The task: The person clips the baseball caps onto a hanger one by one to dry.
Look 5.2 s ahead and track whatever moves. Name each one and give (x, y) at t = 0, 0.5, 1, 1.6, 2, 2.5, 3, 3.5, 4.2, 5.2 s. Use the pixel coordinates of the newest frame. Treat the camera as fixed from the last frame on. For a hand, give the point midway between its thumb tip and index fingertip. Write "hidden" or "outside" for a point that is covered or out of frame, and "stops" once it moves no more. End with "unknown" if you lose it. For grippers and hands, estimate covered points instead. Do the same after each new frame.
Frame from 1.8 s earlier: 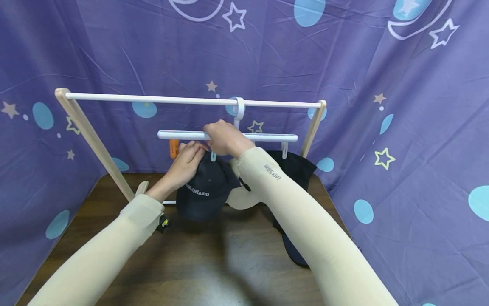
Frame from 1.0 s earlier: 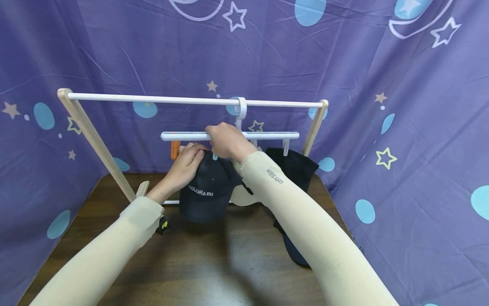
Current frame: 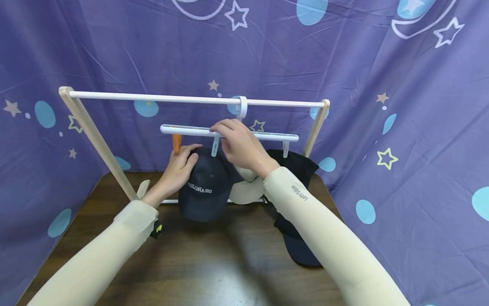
dark gray Colorado baseball cap: (206, 184) (206, 180) (208, 172) stops
navy baseball cap with white R: (300, 244) (300, 244) (300, 244) (300, 244) (300, 244) (300, 244) (300, 244) (288, 228) (290, 234) (289, 241)
left hand: (194, 149) (185, 153) (181, 165) (194, 189) (209, 201) (225, 209) (230, 214) (233, 218) (235, 220) (237, 220)
right hand: (211, 133) (233, 149) (267, 165) (306, 181) (314, 189) (312, 194) (310, 198) (305, 199) (309, 207) (312, 209)

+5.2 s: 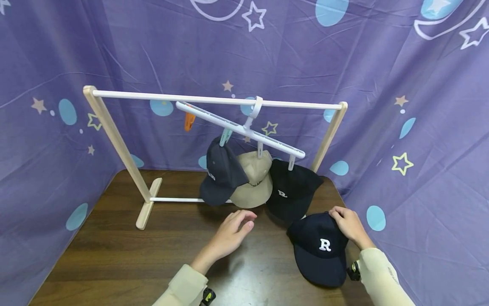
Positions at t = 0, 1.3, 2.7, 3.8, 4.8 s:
navy baseball cap with white R: (319, 247) (294, 250) (259, 249) (235, 242) (216, 233)
left hand: (249, 221) (256, 220) (249, 217) (232, 217) (207, 203)
right hand: (324, 212) (291, 217) (251, 216) (241, 222) (226, 211)

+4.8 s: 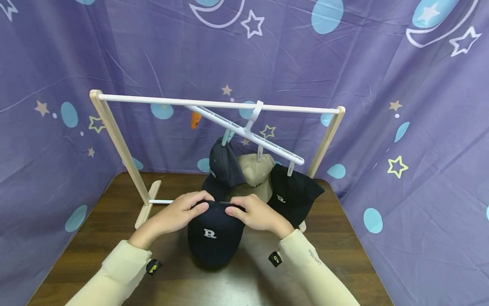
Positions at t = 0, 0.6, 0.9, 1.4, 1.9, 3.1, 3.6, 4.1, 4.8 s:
navy baseball cap with white R: (215, 234) (205, 219) (200, 211) (192, 199) (189, 188) (178, 180) (178, 178) (181, 180) (180, 185)
left hand: (206, 205) (192, 187) (186, 178) (179, 164) (173, 152) (168, 144) (168, 142) (169, 144) (172, 149)
right hand: (225, 212) (211, 198) (206, 190) (199, 177) (194, 168) (196, 120) (195, 114) (185, 122) (181, 134)

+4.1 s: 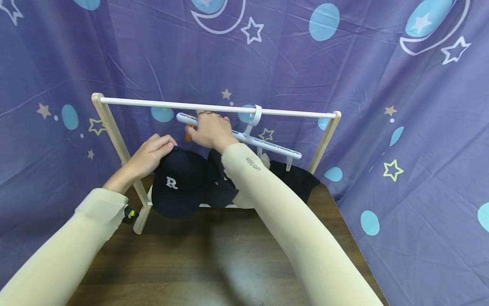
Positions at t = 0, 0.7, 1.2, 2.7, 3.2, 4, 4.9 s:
navy baseball cap with white R: (181, 182) (180, 187) (183, 185) (186, 188) (187, 189) (188, 188) (193, 180)
left hand: (169, 146) (173, 151) (174, 152) (178, 152) (179, 151) (180, 152) (172, 147)
right hand: (186, 125) (182, 136) (181, 137) (186, 146) (187, 148) (186, 146) (223, 143)

